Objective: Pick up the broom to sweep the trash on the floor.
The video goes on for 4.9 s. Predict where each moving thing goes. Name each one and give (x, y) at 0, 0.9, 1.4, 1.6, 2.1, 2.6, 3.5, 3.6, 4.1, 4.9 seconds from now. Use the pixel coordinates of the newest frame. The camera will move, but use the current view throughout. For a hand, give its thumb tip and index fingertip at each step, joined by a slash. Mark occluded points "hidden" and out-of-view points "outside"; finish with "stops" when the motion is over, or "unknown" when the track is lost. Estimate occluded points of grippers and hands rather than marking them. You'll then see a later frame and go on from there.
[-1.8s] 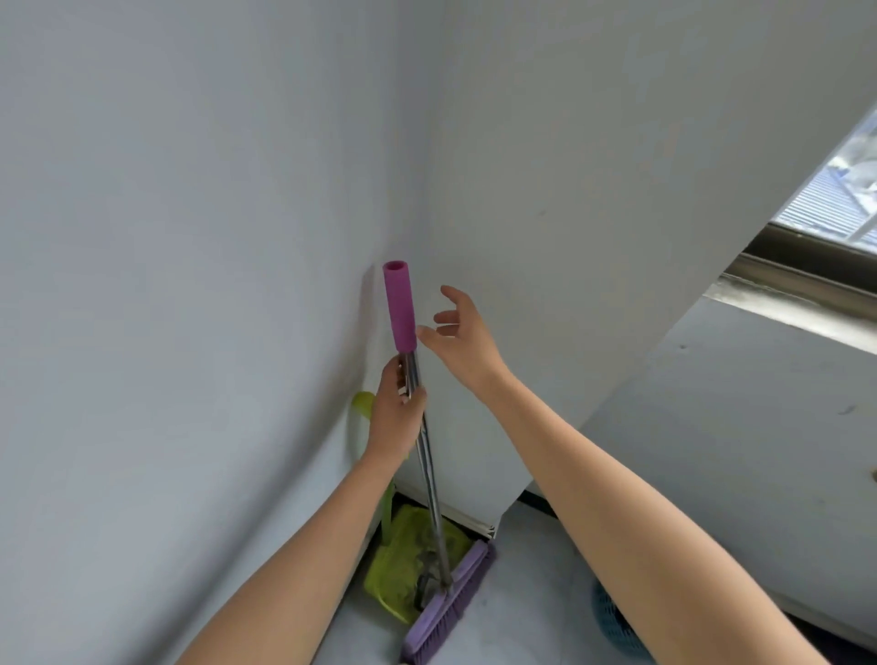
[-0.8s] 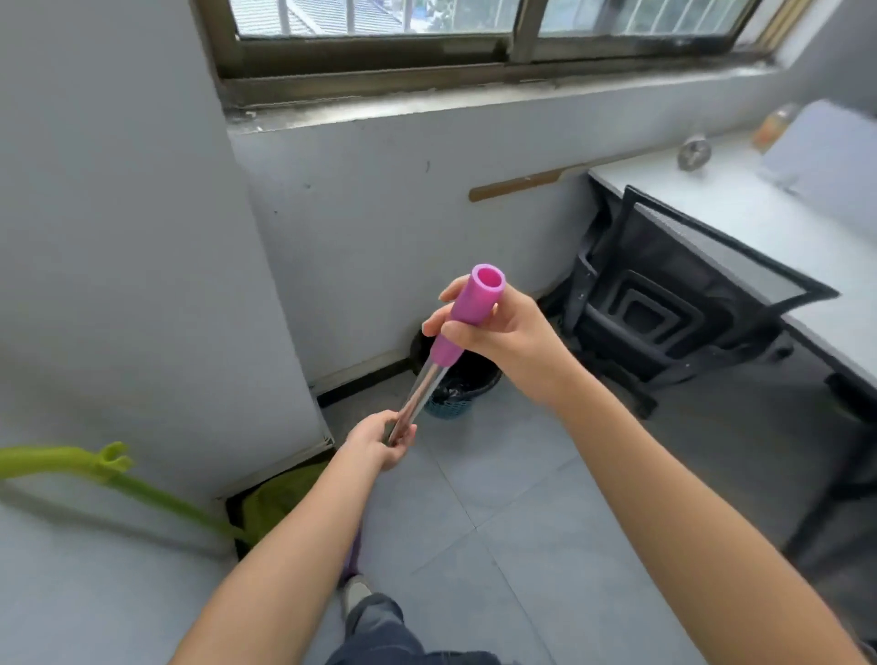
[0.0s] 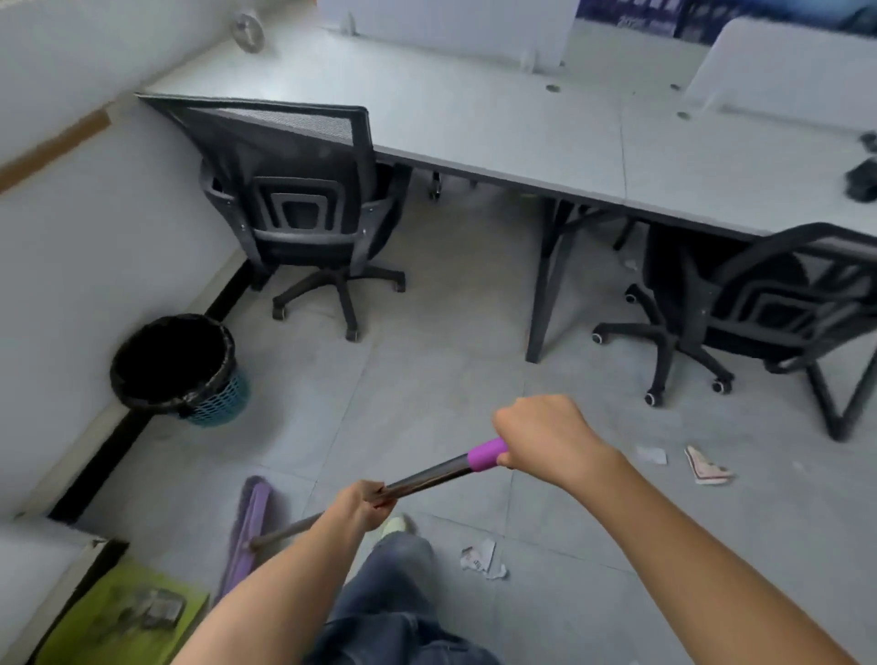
purple broom with metal handle: (370, 499) (485, 377) (642, 456) (694, 503) (675, 643) (775, 654) outside outside outside outside
left hand: (384, 488)/(384, 493) (488, 386)/(487, 379) (633, 458)/(640, 455) (688, 497)/(694, 495) (650, 621)/(660, 621) (737, 632)/(748, 636) outside outside outside outside
right hand: (498, 443)/(505, 437) (604, 367)/(602, 362) (826, 439)/(829, 438) outside/(861, 446) outside/(853, 581) outside outside outside outside outside

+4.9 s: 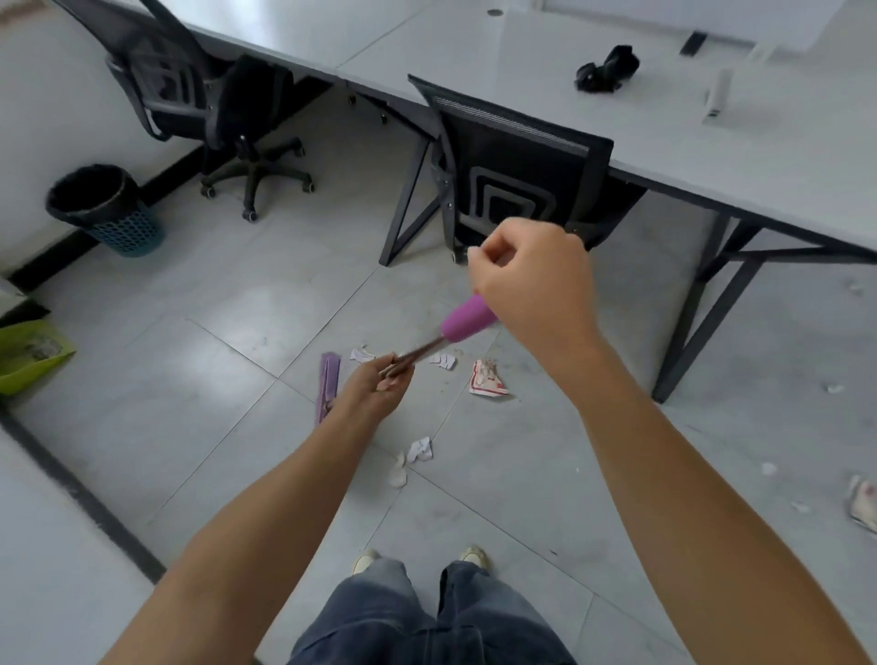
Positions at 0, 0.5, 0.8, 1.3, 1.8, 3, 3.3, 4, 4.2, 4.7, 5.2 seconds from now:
purple broom with metal handle: (384, 372) (348, 339) (367, 346) (447, 389) (434, 368) (514, 577) (437, 573) outside outside outside outside
creased white paper scrap: (443, 361) (443, 361) (443, 361) (403, 297) (521, 451) stops
left hand: (399, 358)/(401, 358) (367, 354)/(370, 351) (387, 369)/(383, 365) (476, 413)/(475, 407) (449, 391)/(449, 390) (514, 566)/(524, 574) (437, 563)/(446, 564) (763, 643)/(777, 646) outside outside outside
right hand: (476, 241)/(481, 259) (424, 329)/(431, 333) (415, 370)/(418, 357) (553, 448)/(547, 433) (467, 452)/(480, 444) outside (555, 663)/(543, 642) outside outside outside outside

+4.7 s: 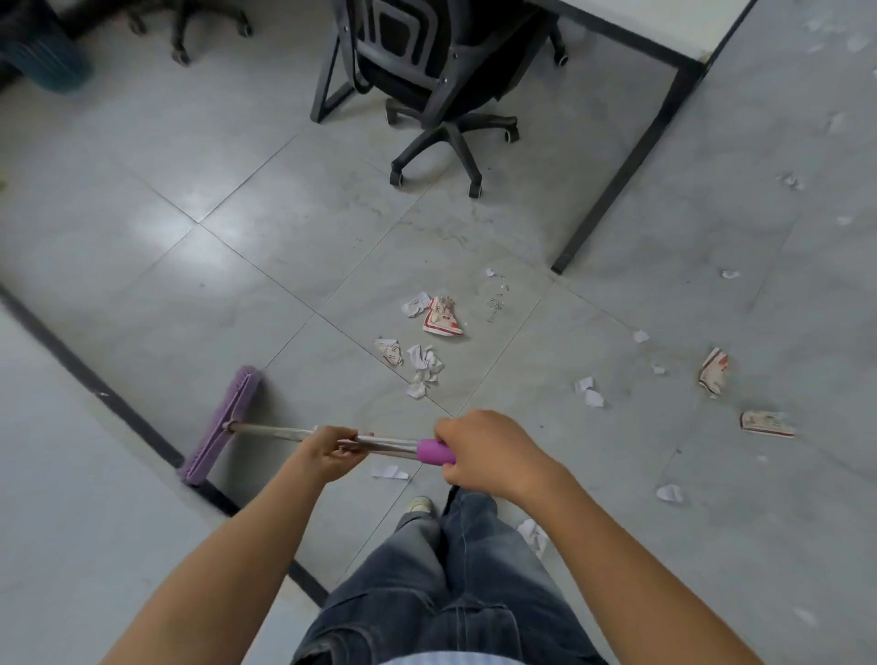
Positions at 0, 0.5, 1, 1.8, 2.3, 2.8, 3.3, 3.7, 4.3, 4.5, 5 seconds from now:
purple broom with metal handle: (333, 440) (430, 404) (394, 444) (731, 413) (725, 341) (589, 297) (706, 259) (630, 287) (876, 505) outside outside
crushed red and white paper cup: (441, 317) (441, 317) (441, 317) (441, 317) (441, 317) (441, 317) (622, 265) (609, 286) (741, 406) (792, 471) (547, 406)
paper scrap with red print: (391, 351) (391, 351) (391, 351) (495, 365) (511, 342) (526, 320) (541, 299) hidden hidden hidden (504, 441)
crumpled white paper: (426, 362) (426, 362) (454, 362) (501, 362) hidden hidden hidden hidden hidden hidden hidden
left hand: (359, 441)/(365, 438) (460, 387)/(464, 385) (431, 409)/(440, 413) (670, 382)/(690, 383) (677, 322)/(692, 323) (580, 315)/(589, 312) (698, 291)/(707, 287) (617, 310)/(626, 309) (831, 496)/(850, 502) outside (715, 636)/(735, 638)
right hand: (449, 452)/(443, 438) (545, 349)/(542, 331) (555, 416)/(526, 385) outside outside (741, 306)/(718, 293) outside (751, 342)/(737, 328) outside outside outside

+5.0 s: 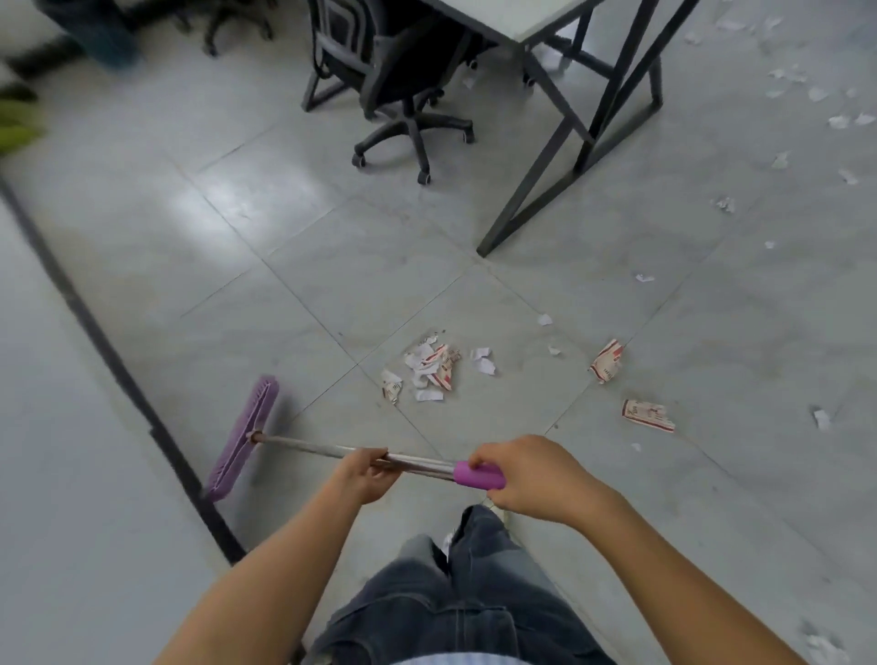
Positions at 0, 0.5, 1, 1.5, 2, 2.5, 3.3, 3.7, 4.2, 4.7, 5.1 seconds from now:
purple broom with metal handle: (367, 459) (364, 501) (370, 520) (440, 508) (664, 458) (673, 519) (626, 396) (463, 375) (583, 365) (677, 369) (719, 329)
crushed red and white paper cup: (440, 366) (440, 366) (440, 366) (440, 366) (440, 366) (440, 366) (440, 366) (440, 366) (464, 365) (527, 384) (548, 395)
large crumpled white paper: (398, 468) (398, 468) (398, 468) (398, 468) (475, 533) (490, 484) (511, 413) stops
left hand: (388, 457)/(395, 453) (406, 486)/(408, 490) (420, 490)/(421, 493) (453, 484)/(468, 479) (639, 437)/(655, 434) (631, 479)/(647, 477) (582, 369)/(603, 363) (473, 367)/(481, 367) (598, 366)/(606, 370) (692, 371)/(696, 374) (708, 333)/(716, 338)
right hand: (490, 479)/(459, 456) (499, 490)/(462, 468) (534, 518)/(497, 495) (570, 455)/(558, 460) (836, 374)/(793, 372) (859, 403)/(796, 405) (833, 286)/(787, 304) (597, 324)/(568, 310) (761, 356)/(730, 334) outside outside

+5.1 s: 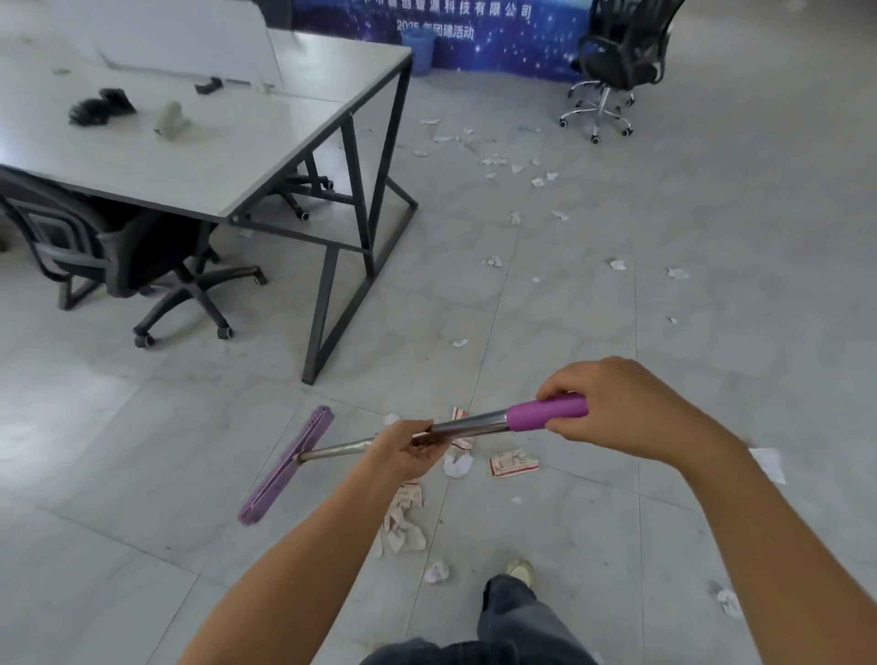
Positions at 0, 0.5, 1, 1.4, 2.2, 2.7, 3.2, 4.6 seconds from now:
purple broom with metal handle: (411, 437) (562, 298) (597, 155) (615, 78) (567, 15) outside outside outside
left hand: (436, 425)/(438, 430) (544, 308)/(554, 307) (578, 179)/(585, 179) (600, 107)/(600, 114) (537, 54)/(541, 52) (510, 29)/(510, 33) (453, 13)/(456, 9) outside
right hand: (544, 415)/(527, 402) (674, 237)/(701, 209) (672, 75)/(693, 44) outside outside outside outside outside

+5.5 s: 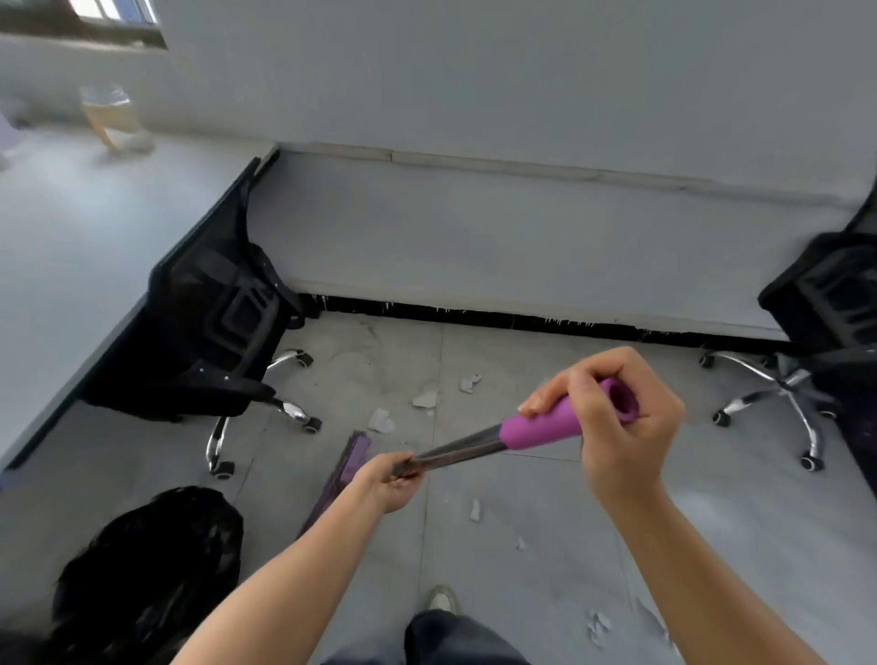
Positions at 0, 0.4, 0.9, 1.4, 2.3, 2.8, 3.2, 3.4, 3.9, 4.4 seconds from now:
purple broom with metal handle: (400, 469) (425, 326) (435, 249) (456, 299) (520, 325) (506, 393) (481, 360) (448, 348) (511, 483) (538, 446)
flat white paper scrap: (381, 421) (393, 350) hidden hidden hidden (408, 358) (408, 358) (408, 358) hidden hidden
off-white torn paper piece: (425, 399) (425, 399) (425, 399) (425, 399) (425, 399) (425, 399) (425, 399) (433, 396) (479, 382) (537, 391)
left hand: (413, 455)/(413, 458) (429, 364)/(430, 359) (439, 293)/(438, 289) (460, 325)/(464, 321) (524, 355)/(524, 347) (505, 433)/(511, 424) (481, 398)/(488, 388) (446, 378)/(451, 372) (521, 513)/(530, 511) (550, 473)/(558, 469)
right hand: (568, 365)/(567, 392) (547, 250)/(543, 244) (504, 212)/(502, 201) (496, 311)/(494, 316) (515, 364)/(524, 369) (511, 455)/(510, 444) (503, 423)/(509, 405) (482, 401)/(478, 392) (639, 567)/(601, 534) (667, 543)/(639, 508)

